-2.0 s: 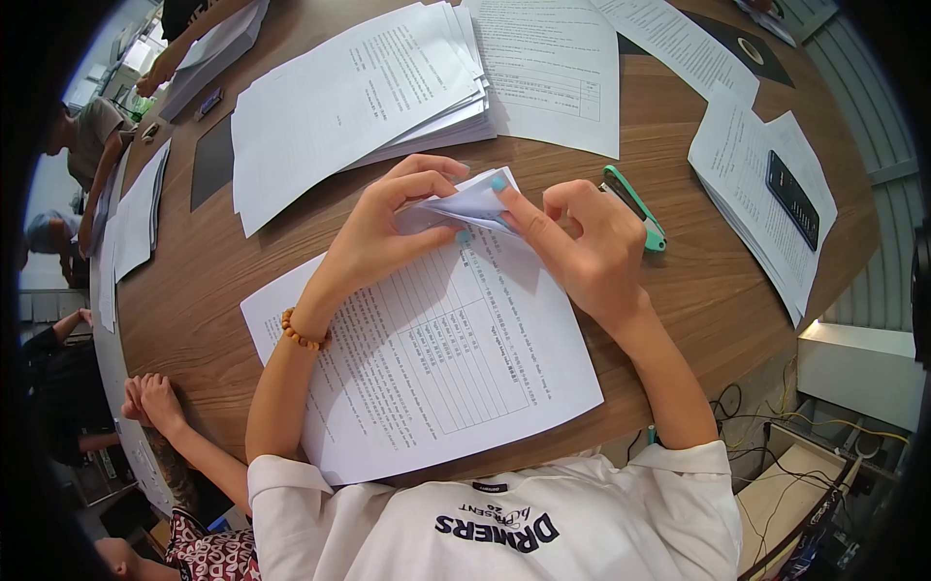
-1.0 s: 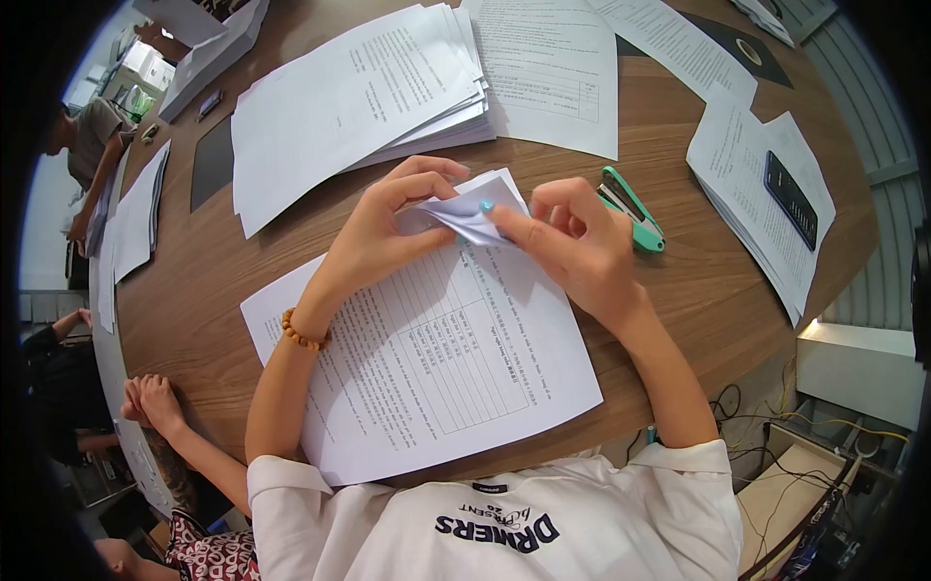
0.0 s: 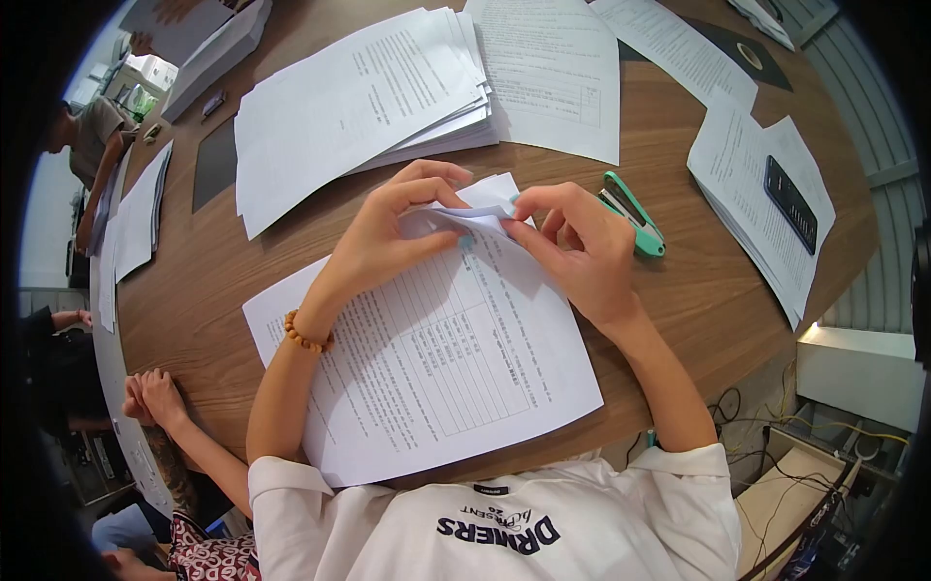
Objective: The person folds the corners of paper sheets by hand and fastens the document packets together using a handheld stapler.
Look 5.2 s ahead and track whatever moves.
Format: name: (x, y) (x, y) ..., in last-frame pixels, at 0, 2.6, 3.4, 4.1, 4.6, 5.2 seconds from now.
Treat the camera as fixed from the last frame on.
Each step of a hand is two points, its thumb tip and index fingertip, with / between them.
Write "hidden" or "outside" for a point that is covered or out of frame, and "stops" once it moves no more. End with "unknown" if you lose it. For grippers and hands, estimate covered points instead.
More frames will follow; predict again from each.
thin printed paper packet: (432, 352) (408, 270) (430, 298) (412, 358) (421, 354) (422, 354)
left hand: (454, 244)/(462, 224) (487, 171)/(495, 151) (488, 196)/(487, 187) (470, 204)/(481, 178) (478, 191)/(485, 170) (478, 203)/(491, 169)
right hand: (511, 228)/(519, 212) (516, 191)/(526, 151) (531, 187)/(537, 160) (508, 208)/(508, 179) (513, 211)/(513, 164) (513, 220)/(517, 170)

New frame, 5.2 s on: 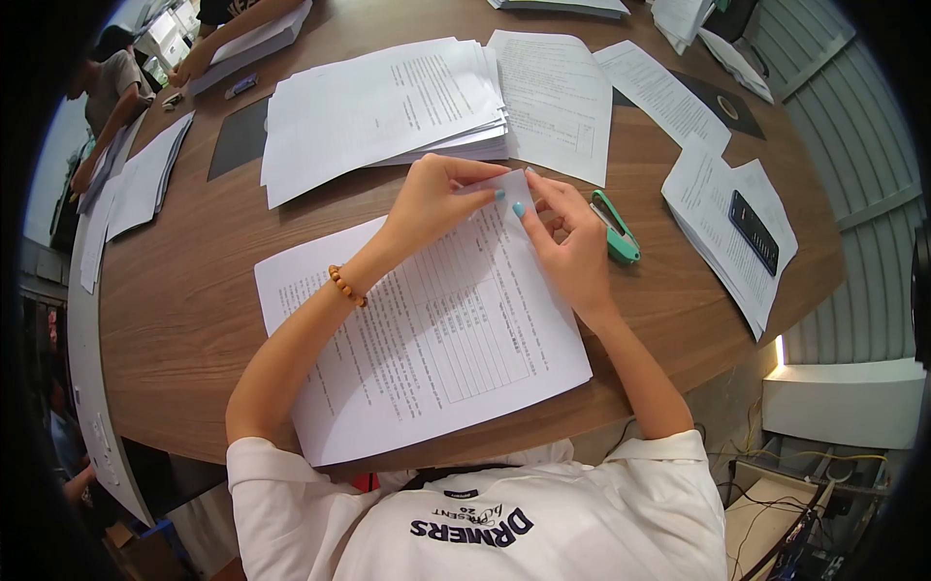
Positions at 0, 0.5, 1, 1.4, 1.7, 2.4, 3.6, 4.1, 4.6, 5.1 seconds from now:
green stapler: (617, 229) (617, 229) (617, 229) (617, 229) (617, 229) hidden (631, 200) (564, 194) (549, 188) (547, 187)
thin printed paper packet: (429, 325) (432, 324) (431, 321) (433, 322) (423, 330) (440, 275) (419, 328) stops
left hand: (495, 196)/(507, 173) (492, 199)/(512, 169) (487, 186)/(510, 164) (488, 190)/(515, 166) (507, 197)/(523, 188) (520, 168)/(529, 159) (489, 200)/(504, 185) stops
right hand: (523, 213)/(529, 175) (524, 213)/(528, 174) (526, 206)/(525, 172) (530, 206)/(527, 173) (545, 208)/(544, 185) (541, 179)/(549, 171) (634, 206)/(630, 172) (564, 224)/(556, 183) (553, 219)/(548, 188) (548, 213)/(551, 190)

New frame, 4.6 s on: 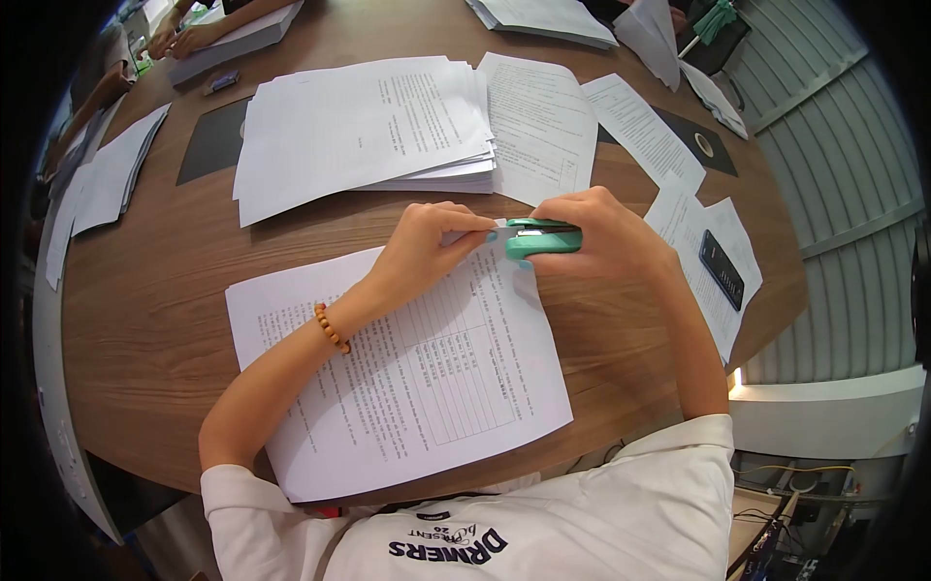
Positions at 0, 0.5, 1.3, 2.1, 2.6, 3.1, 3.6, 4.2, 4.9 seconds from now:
green stapler: (544, 238) (543, 236) (603, 251) (610, 248) (608, 247) (584, 250) stops
thin printed paper packet: (407, 366) (407, 365) (405, 361) (269, 28) (358, 115) (360, 123) stops
left hand: (483, 238)/(496, 223) (484, 240)/(495, 223) (458, 228)/(458, 210) outside (349, 164)/(362, 148) (394, 174)/(398, 130) (461, 252)/(461, 211) (453, 253)/(465, 217) (467, 256)/(476, 225)
right hand: (540, 264)/(537, 232) (536, 258)/(540, 235) (595, 251)/(586, 239) (605, 246)/(596, 236) (599, 250)/(593, 235) (569, 262)/(582, 230) (529, 292)/(538, 242) (510, 274)/(503, 240) (517, 278)/(512, 233)

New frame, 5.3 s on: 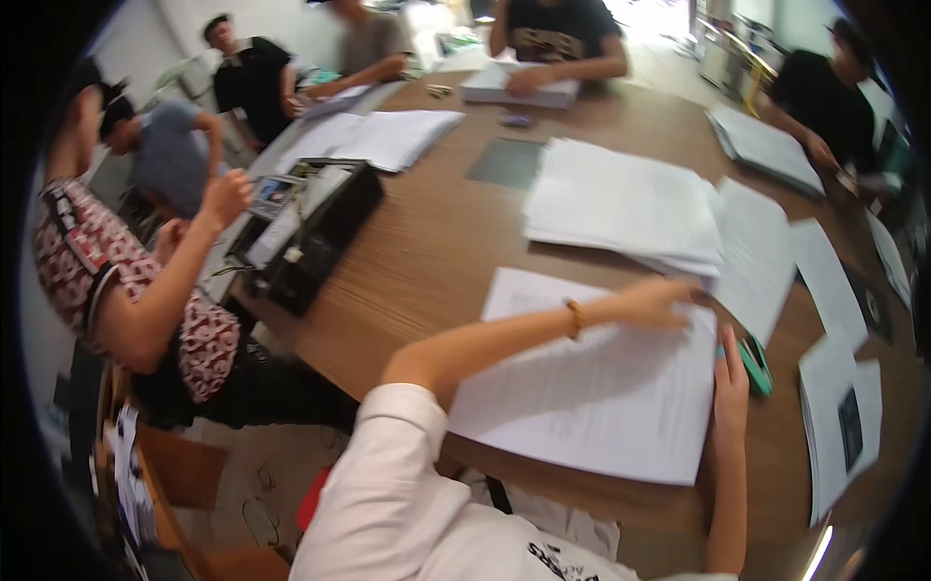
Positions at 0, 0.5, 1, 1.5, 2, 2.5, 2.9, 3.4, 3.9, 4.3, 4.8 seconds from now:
thin printed paper packet: (626, 200) (626, 200) (626, 200) (626, 200) (626, 200) (626, 200) (626, 200) (626, 200) (680, 218) stops
stack of printed forms: (589, 381) (589, 381) (589, 381) (589, 381) (589, 381) (589, 381) (589, 381) (589, 381) (589, 381) (589, 381) (653, 403)
thick uneven pile of documents: (626, 208) (626, 208) (626, 208) (626, 208) (626, 208) (626, 208) (626, 208) (626, 208) (680, 226) stops
loose printed sheet with curled corner: (754, 257) (754, 257) (754, 257) (754, 257) (754, 257) (755, 259) (753, 256) (797, 258) stops
loose printed sheet: (829, 282) (829, 282) (829, 282) (829, 282) (829, 282) (829, 282) (844, 297) (857, 304) stops
left hand: (685, 324)/(701, 291) (509, 527)/(528, 527) (624, 462)/(629, 446) (652, 468)/(656, 450) (620, 538)/(639, 521) (559, 560)/(608, 542) (408, 501)/(434, 477) (512, 176)/(510, 190) (622, 211)/(609, 208) (455, 265)/(479, 270) (551, 357)/(544, 314)
right hand: (717, 357)/(727, 329) (592, 543)/(576, 536) unknown

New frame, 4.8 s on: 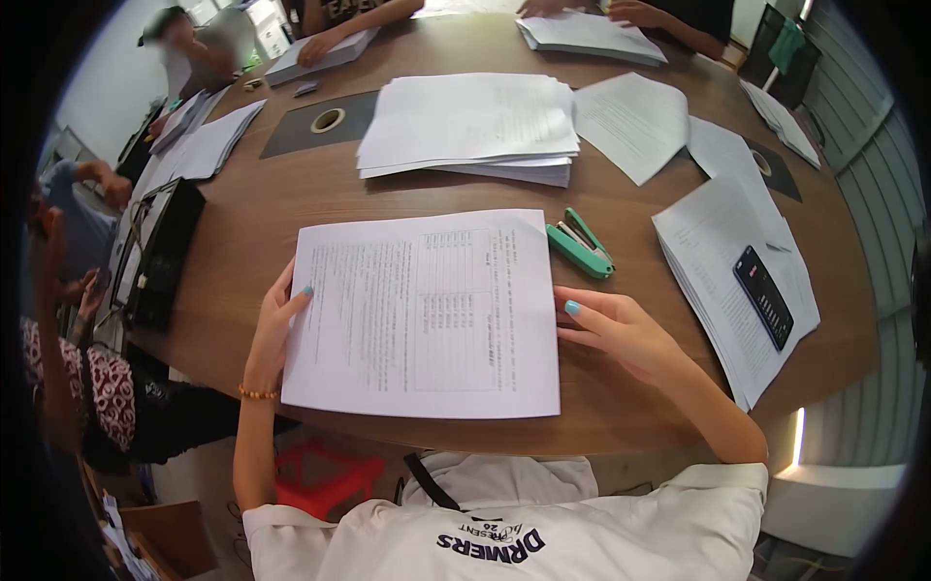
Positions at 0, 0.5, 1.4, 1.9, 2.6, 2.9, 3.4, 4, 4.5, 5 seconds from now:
green stapler: (580, 245) (611, 248) (631, 249) stops
stack of printed forms: (425, 315) (481, 320) (491, 321) (496, 322) (481, 322) (460, 326) (466, 332) (477, 334) (505, 318) (510, 326)
left hand: (314, 296)/(311, 258) (397, 222)/(391, 165) (546, 245)/(566, 219) (557, 244)/(568, 216) (511, 203)/(514, 159) (308, 214)/(323, 198) (341, 261)/(348, 234) (534, 233)/(525, 210) (501, 271)/(510, 199) (551, 258)/(570, 215)
right hand: (570, 306)/(548, 290) (613, 275)/(627, 234) (595, 274)/(584, 243) (610, 250)/(591, 232) (599, 271)/(594, 238) (584, 276)/(590, 234) (592, 282)/(593, 230) (600, 268)/(592, 229) (591, 284)/(601, 234) (593, 280)/(597, 240)

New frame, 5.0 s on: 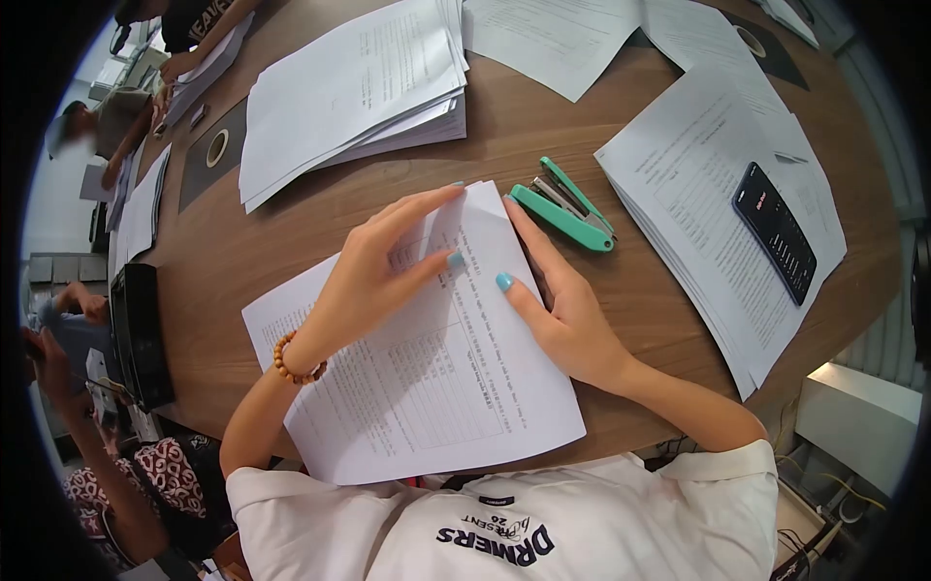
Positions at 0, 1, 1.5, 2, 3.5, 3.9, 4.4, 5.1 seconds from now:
stack of printed forms: (422, 352) (409, 353) (402, 357) (396, 355) (396, 342) (403, 352) (402, 363) (393, 363)
left hand: (443, 265)/(457, 193) (457, 235)/(463, 191) (451, 237)/(461, 192) (456, 247)/(461, 190) (442, 249)/(431, 238) (453, 247)/(455, 187) (454, 250)/(450, 197) (456, 250)/(440, 208)
right hand: (506, 282)/(511, 211) (505, 256)/(502, 193) (504, 246)/(493, 188) (494, 265)/(498, 186) (498, 259)/(479, 226) (500, 226)/(504, 169) (495, 243)/(485, 190) (504, 281)/(517, 203)

